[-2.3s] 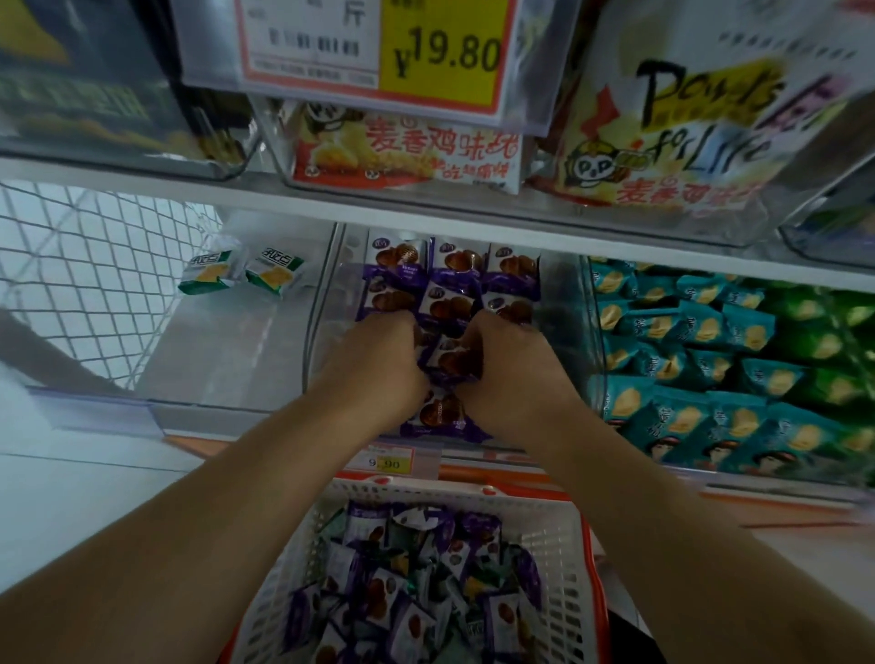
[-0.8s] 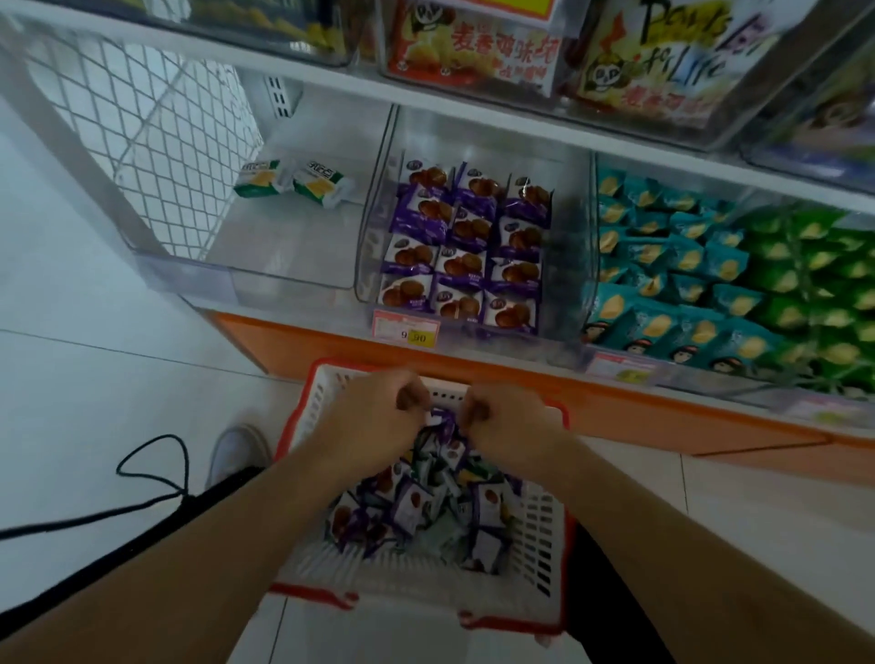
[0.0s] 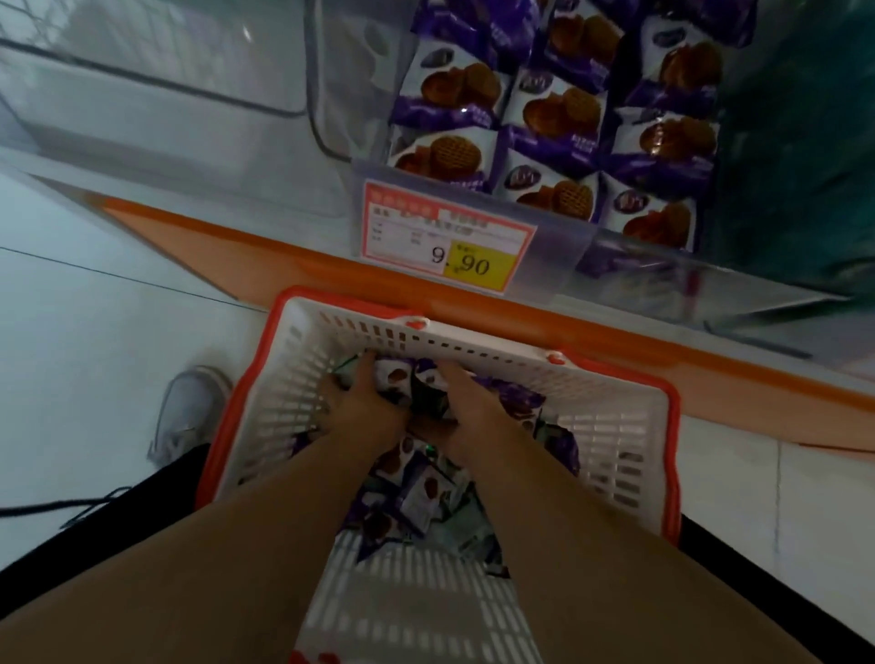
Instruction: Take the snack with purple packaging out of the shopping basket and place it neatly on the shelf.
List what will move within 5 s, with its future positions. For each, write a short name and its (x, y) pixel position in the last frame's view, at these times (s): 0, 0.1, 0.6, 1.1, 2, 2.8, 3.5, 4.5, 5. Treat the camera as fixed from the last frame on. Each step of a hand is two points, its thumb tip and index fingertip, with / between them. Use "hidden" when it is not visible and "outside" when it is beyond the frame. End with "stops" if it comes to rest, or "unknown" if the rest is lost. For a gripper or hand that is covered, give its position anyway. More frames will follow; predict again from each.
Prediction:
purple and white snack packet: (394, 376) (393, 374) (394, 372) hidden outside outside outside outside outside
purple and white snack packet: hidden (441, 391) (483, 438) hidden outside hidden outside outside outside
left hand: (406, 399)/(369, 348) (405, 393)/(376, 352) (377, 392)/(371, 398) (642, 521)/(693, 449) outside outside outside outside outside/(612, 2)
right hand: (421, 345)/(459, 373) (425, 367)/(470, 372) (459, 453)/(471, 409) unknown

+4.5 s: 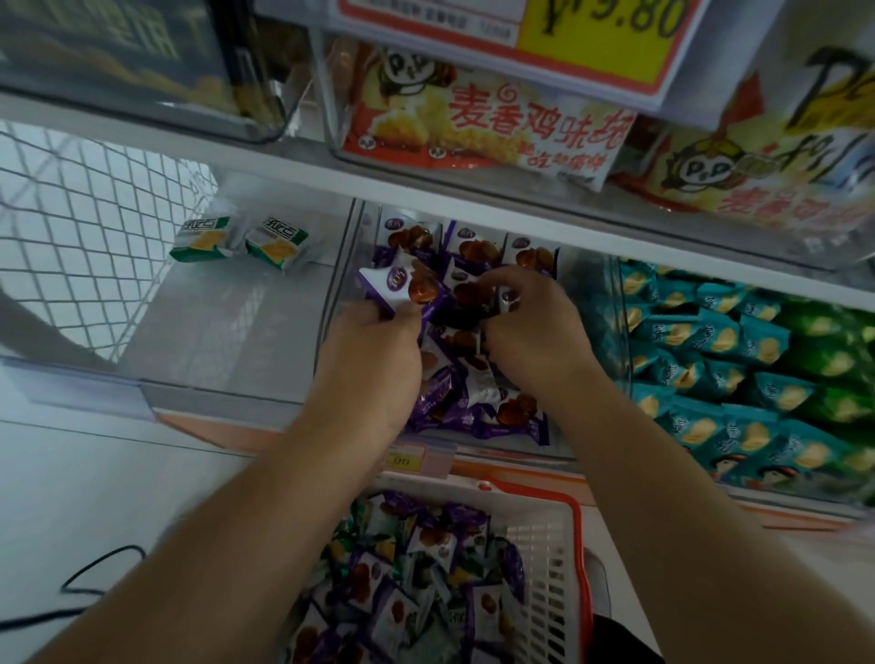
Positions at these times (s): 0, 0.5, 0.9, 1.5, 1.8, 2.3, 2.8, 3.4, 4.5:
purple and white snack packet: (506, 298) (499, 279) (505, 299) (529, 290) stops
purple and white snack packet: (435, 390) (435, 390) (435, 390) (435, 390) (435, 390) (446, 372) (440, 341) (436, 304) (399, 317)
purple and white snack packet: (477, 385) (477, 385) (477, 385) (477, 385) (477, 385) (474, 355) (506, 307) (472, 330) hidden
left hand: (414, 300)/(432, 318) (463, 302)/(455, 325) (475, 326)/(459, 314) (469, 326)/(446, 286) (433, 345)/(432, 285) (445, 393)/(436, 354) (431, 310)/(448, 314) (453, 314)/(439, 287) (438, 361)/(445, 350)
right hand: (485, 328)/(473, 270) (508, 318)/(500, 261) (494, 346)/(512, 296) (476, 353)/(479, 303) (509, 337)/(493, 301) (468, 375)/(465, 345) (507, 297)/(512, 294) (482, 318)/(470, 297) (423, 340)/(416, 299)

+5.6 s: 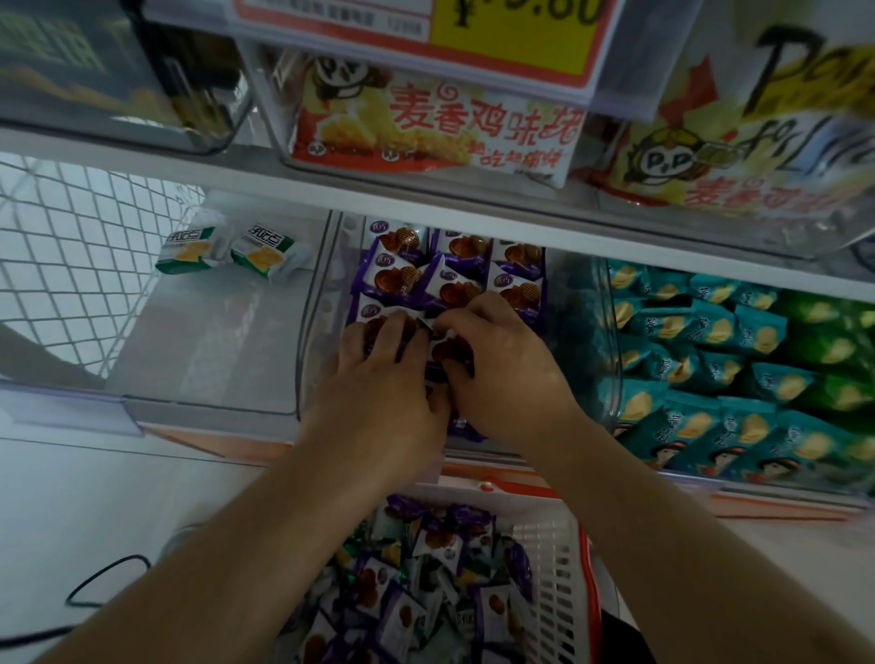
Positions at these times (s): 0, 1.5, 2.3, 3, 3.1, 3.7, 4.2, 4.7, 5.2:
purple and white snack packet: (437, 545) (437, 545) (442, 551) (516, 590) (562, 502) (494, 374) (511, 317) (476, 297) (482, 336)
purple and white snack packet: (372, 583) (402, 620) (410, 630) (431, 656) (464, 563) (446, 370) (458, 351) hidden hidden
left hand: (445, 377)/(429, 314) (409, 656)/(394, 562) (400, 609)/(394, 591) (433, 550)/(429, 541) (451, 463)/(466, 444) (444, 374)/(436, 364) (437, 387)/(437, 352) (506, 333)/(492, 326) (478, 326)/(462, 298)
right hand: (447, 352)/(437, 317) (452, 580)/(465, 509) (430, 568)/(442, 539) (499, 602)/(515, 480) (557, 528)/(558, 402) (459, 381)/(458, 349) (504, 325)/(511, 304) (493, 316)/(498, 315) (500, 378)/(483, 300)

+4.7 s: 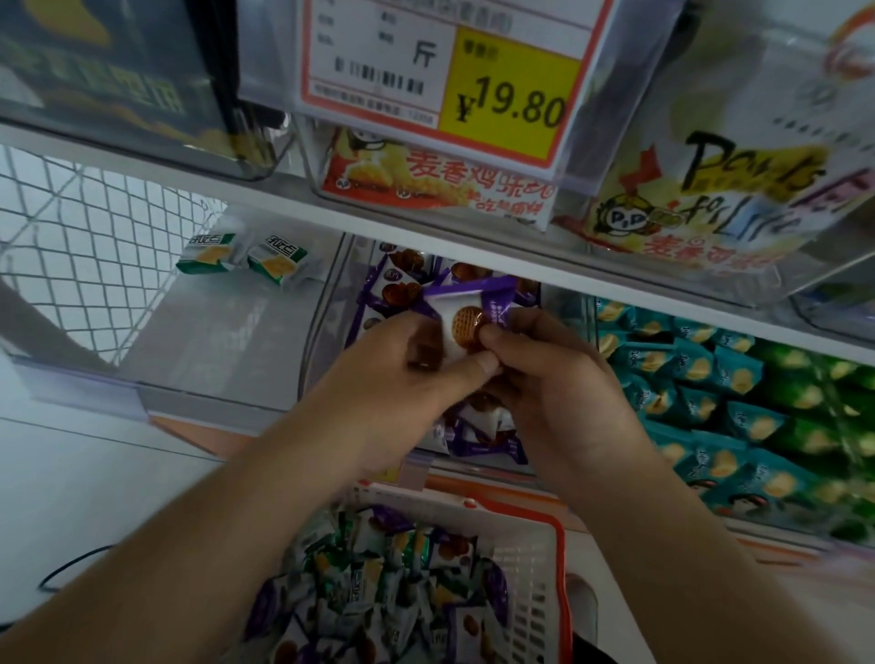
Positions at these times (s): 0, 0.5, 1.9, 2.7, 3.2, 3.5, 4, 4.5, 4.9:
purple and white snack packet: (469, 318) (473, 353) (492, 363) hidden hidden hidden hidden hidden hidden
purple and white snack packet: hidden hidden (442, 414) (445, 380) (456, 397) (450, 408) (480, 430) (497, 439) hidden
purple and white snack packet: hidden hidden hidden hidden hidden hidden (418, 384) (442, 374) (443, 376)
left hand: (493, 352)/(482, 345) (470, 344)/(458, 318) (435, 411)/(433, 384) (437, 389)/(453, 358) (416, 398)/(450, 362) (416, 390)/(445, 368) (409, 378)/(441, 360) (426, 340)/(443, 346) (430, 362)/(434, 374)
right hand: (484, 336)/(489, 335) (487, 394)/(477, 321) (483, 404)/(487, 385) (450, 356)/(482, 316) (472, 420)/(435, 360) (453, 392)/(461, 372) (493, 422)/(484, 389) (446, 368)/(455, 354) (433, 401)/(442, 355)

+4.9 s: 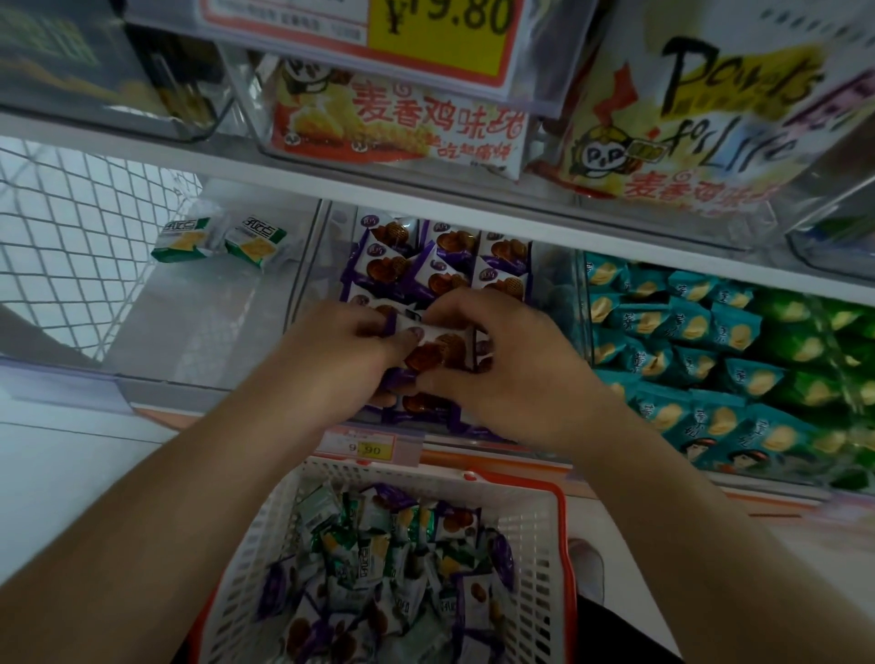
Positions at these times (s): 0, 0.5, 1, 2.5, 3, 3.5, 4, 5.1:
purple and white snack packet: (431, 349) (430, 391) (411, 381) (391, 361) (352, 357) (352, 371) stops
left hand: (416, 335)/(420, 348) (369, 377)/(388, 332) (377, 391)/(391, 371) (356, 377)/(360, 339) (404, 389)/(384, 404) (425, 403)/(394, 394) (457, 377)/(460, 320) (423, 365)/(436, 323)
right hand: (420, 376)/(427, 328) (443, 393)/(430, 368) (417, 389)/(409, 370) (390, 383)/(361, 315) (406, 392)/(389, 347) (457, 362)/(427, 347) (483, 373)/(454, 335) (454, 391)/(464, 340)

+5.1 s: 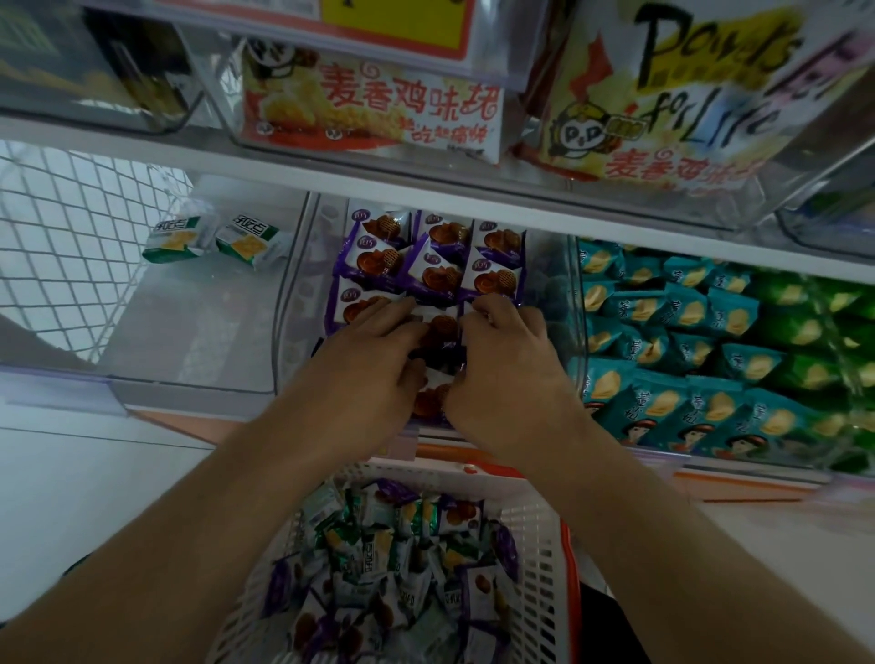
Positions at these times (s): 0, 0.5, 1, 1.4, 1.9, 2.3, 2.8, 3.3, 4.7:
purple and white snack packet: hidden hidden (309, 628) (309, 628) hidden hidden hidden (361, 583) (351, 297)
purple and white snack packet: (479, 593) (479, 593) (479, 593) (479, 593) (479, 593) (467, 595) (449, 597) (427, 600) (483, 288)
left hand: (417, 359)/(429, 316) (456, 316)/(447, 261) (443, 319)/(455, 263) (383, 488)/(388, 516) outside/(350, 598) (366, 642)/(346, 584) (344, 638)/(343, 602) (358, 611)/(330, 605) (399, 323)/(390, 283)
right hand: (448, 383)/(458, 332) (441, 341)/(474, 273) (456, 334)/(458, 268) (459, 511)/(432, 554) (500, 661)/(471, 571) (475, 621)/(460, 563) (471, 661)/(445, 596) (419, 614)/(428, 557) (447, 293)/(473, 279)

